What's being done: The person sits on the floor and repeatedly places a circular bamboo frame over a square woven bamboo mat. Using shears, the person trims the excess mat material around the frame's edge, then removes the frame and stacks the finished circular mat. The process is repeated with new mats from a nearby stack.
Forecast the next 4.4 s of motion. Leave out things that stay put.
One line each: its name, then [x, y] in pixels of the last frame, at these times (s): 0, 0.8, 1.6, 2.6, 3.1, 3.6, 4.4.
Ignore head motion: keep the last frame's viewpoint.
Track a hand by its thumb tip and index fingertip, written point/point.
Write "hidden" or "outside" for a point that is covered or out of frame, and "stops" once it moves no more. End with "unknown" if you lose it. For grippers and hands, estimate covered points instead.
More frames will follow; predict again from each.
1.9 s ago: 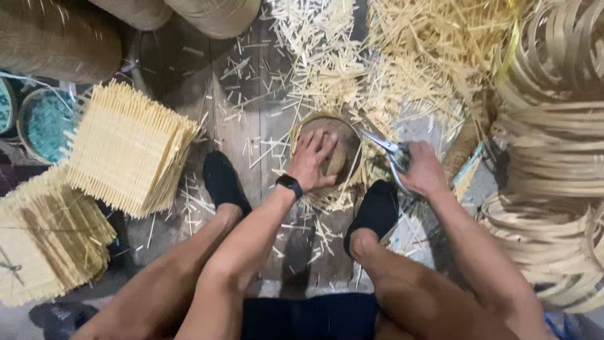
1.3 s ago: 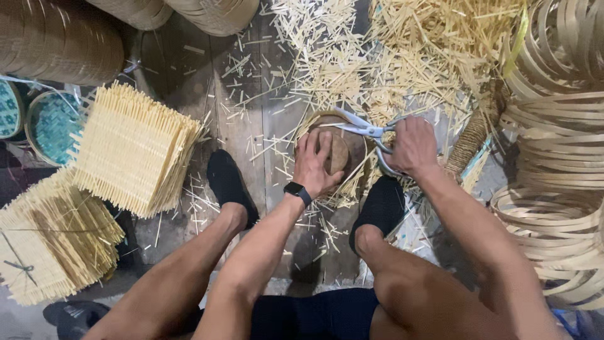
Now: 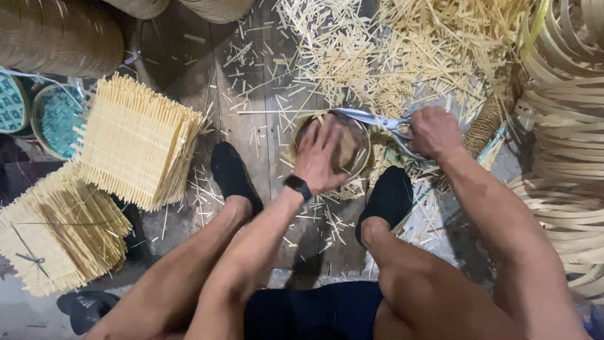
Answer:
metal shears: [387, 123] [384, 121] [382, 120] [408, 97] stops
round wooden mold: [335, 146] [331, 146] [329, 151] [336, 156] [337, 152] [343, 140] [359, 147]
round woven bamboo tray: [333, 149] [329, 148] [328, 153] [336, 156] [337, 153] [343, 142] [353, 138]
left hand: [343, 175]/[334, 122] [339, 173]/[337, 126] [340, 173]/[337, 126] [323, 123]/[320, 116] [303, 151]/[301, 155] [310, 161]/[313, 161] [337, 141]/[334, 129]
right hand: [400, 134]/[417, 121] [397, 134]/[410, 116] [397, 132]/[411, 121] [366, 139]/[369, 140] [369, 159]/[372, 159] [373, 159]/[374, 159] [348, 162]/[376, 138]

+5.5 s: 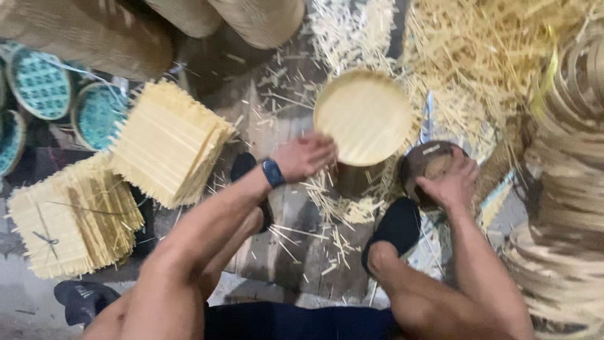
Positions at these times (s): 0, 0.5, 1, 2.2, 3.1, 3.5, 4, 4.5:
round wooden mold: [435, 171] [430, 168] [431, 168] [346, 159] hidden hidden hidden hidden
woven bamboo mat: hidden hidden hidden [117, 127] [345, 160] [346, 168] stops
bamboo hoop: hidden hidden hidden hidden hidden outside outside [365, 323]
right hand: [419, 180]/[456, 147] [416, 181]/[454, 147] [419, 178]/[459, 145] [389, 171]/[382, 175] [376, 168]/[384, 158] [526, 182]/[555, 181] [600, 235]/[599, 230] [319, 255]/[325, 243]

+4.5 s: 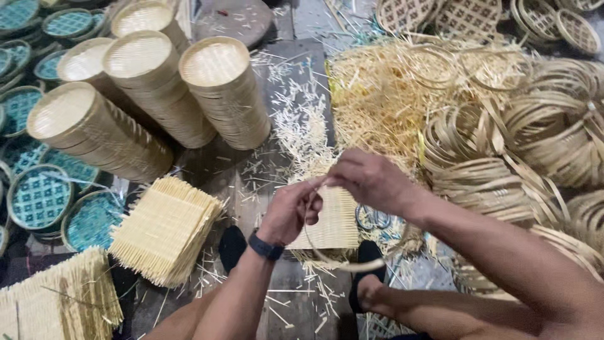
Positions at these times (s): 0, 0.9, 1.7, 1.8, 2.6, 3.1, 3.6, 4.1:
woven bamboo mat: [327, 217] [327, 217] [327, 217] [327, 217] [327, 217] [327, 217] [327, 217] [326, 204]
bamboo hoop: [357, 225] [319, 200] [320, 212] [319, 213] [320, 212] [323, 214] [324, 215] [326, 207]
left hand: [310, 174]/[326, 183] [274, 168]/[278, 177] [291, 208]/[289, 205] [291, 214]/[289, 210] [292, 217]/[290, 213] [295, 219]/[292, 215] [297, 210]/[293, 208] [318, 187]/[318, 186]
right hand: [327, 185]/[329, 178] [358, 157]/[347, 172] [346, 202]/[349, 197] [347, 205]/[348, 198] [347, 207]/[350, 202] [350, 207]/[352, 204] [340, 213]/[345, 195] [317, 237]/[313, 211]

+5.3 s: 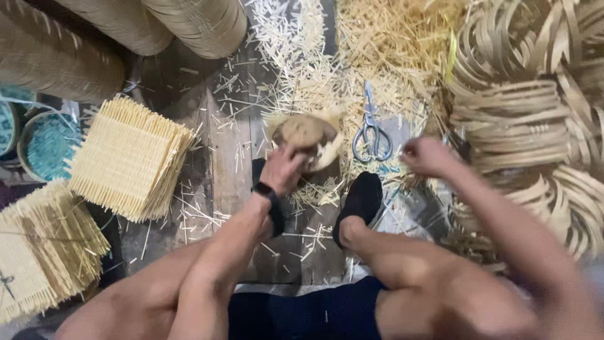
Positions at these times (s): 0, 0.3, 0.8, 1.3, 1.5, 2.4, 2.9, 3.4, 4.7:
metal shears: [370, 125] [371, 123] [373, 139] [346, 129] [335, 125] [349, 130] [337, 127] [343, 131] [375, 122]
round wooden mold: [308, 140] [298, 139] [307, 143] [297, 138] [299, 138] [302, 146] [301, 148] stops
left hand: [298, 164]/[305, 154] [299, 163]/[281, 138] [311, 165]/[310, 128] [307, 159]/[295, 124] [301, 158]/[299, 120] [310, 168]/[301, 126] [321, 163]/[294, 127] [309, 178]/[307, 133] [306, 158]/[306, 127]
right hand: [397, 156]/[403, 151] [364, 153]/[382, 139] [365, 149]/[380, 142] [349, 143]/[361, 135] [351, 141]/[363, 132] [353, 142]/[368, 129] [352, 144]/[367, 126] [359, 143]/[367, 135] [369, 135]/[384, 130]

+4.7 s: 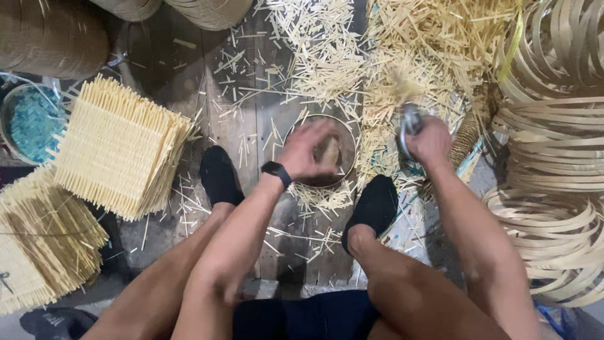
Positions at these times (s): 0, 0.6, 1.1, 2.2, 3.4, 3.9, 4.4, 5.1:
metal shears: [410, 123] [420, 106] stops
round wooden mold: [321, 151] [328, 157] [331, 159] [348, 148] [422, 138] [420, 145] stops
woven bamboo mat: [321, 152] [328, 158] [331, 160] [340, 142] [321, 117] outside hidden hidden
left hand: [326, 159]/[329, 125] [325, 122]/[322, 119] [300, 152]/[297, 150] [327, 153]/[326, 136] [337, 155]/[336, 144] [258, 47]/[275, 35] outside unknown
right hand: [399, 134]/[417, 128] [356, 142]/[360, 144] [364, 158]/[367, 155] [332, 162]/[359, 138] [395, 147]/[428, 114] stops

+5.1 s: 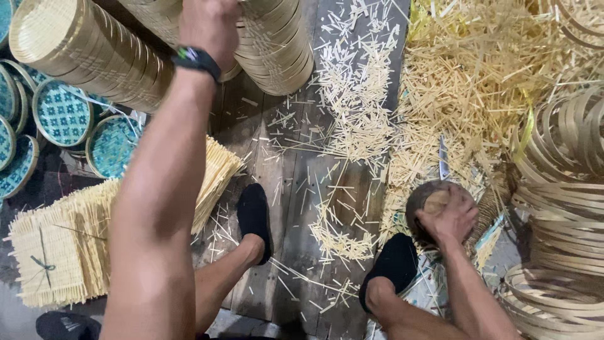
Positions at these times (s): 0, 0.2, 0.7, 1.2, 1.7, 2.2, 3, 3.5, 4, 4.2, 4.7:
round wooden mold: [440, 210] [402, 201] [341, 199] [339, 194] [339, 194] hidden hidden hidden hidden hidden hidden
woven bamboo mat: hidden hidden hidden [163, 171] [157, 170] [330, 184] [346, 192] [357, 199] [395, 237] stops
bamboo hoop: hidden hidden hidden hidden hidden hidden hidden hidden outside [526, 271] [368, 310]
right hand: [417, 215]/[447, 186] [418, 199]/[414, 174] [361, 205]/[359, 205] [375, 207]/[370, 212] [378, 217]/[372, 222] [407, 197]/[385, 199] [376, 201]/[383, 202] [399, 203]/[412, 195] outside [552, 267]/[540, 278] [352, 257]/[356, 257]

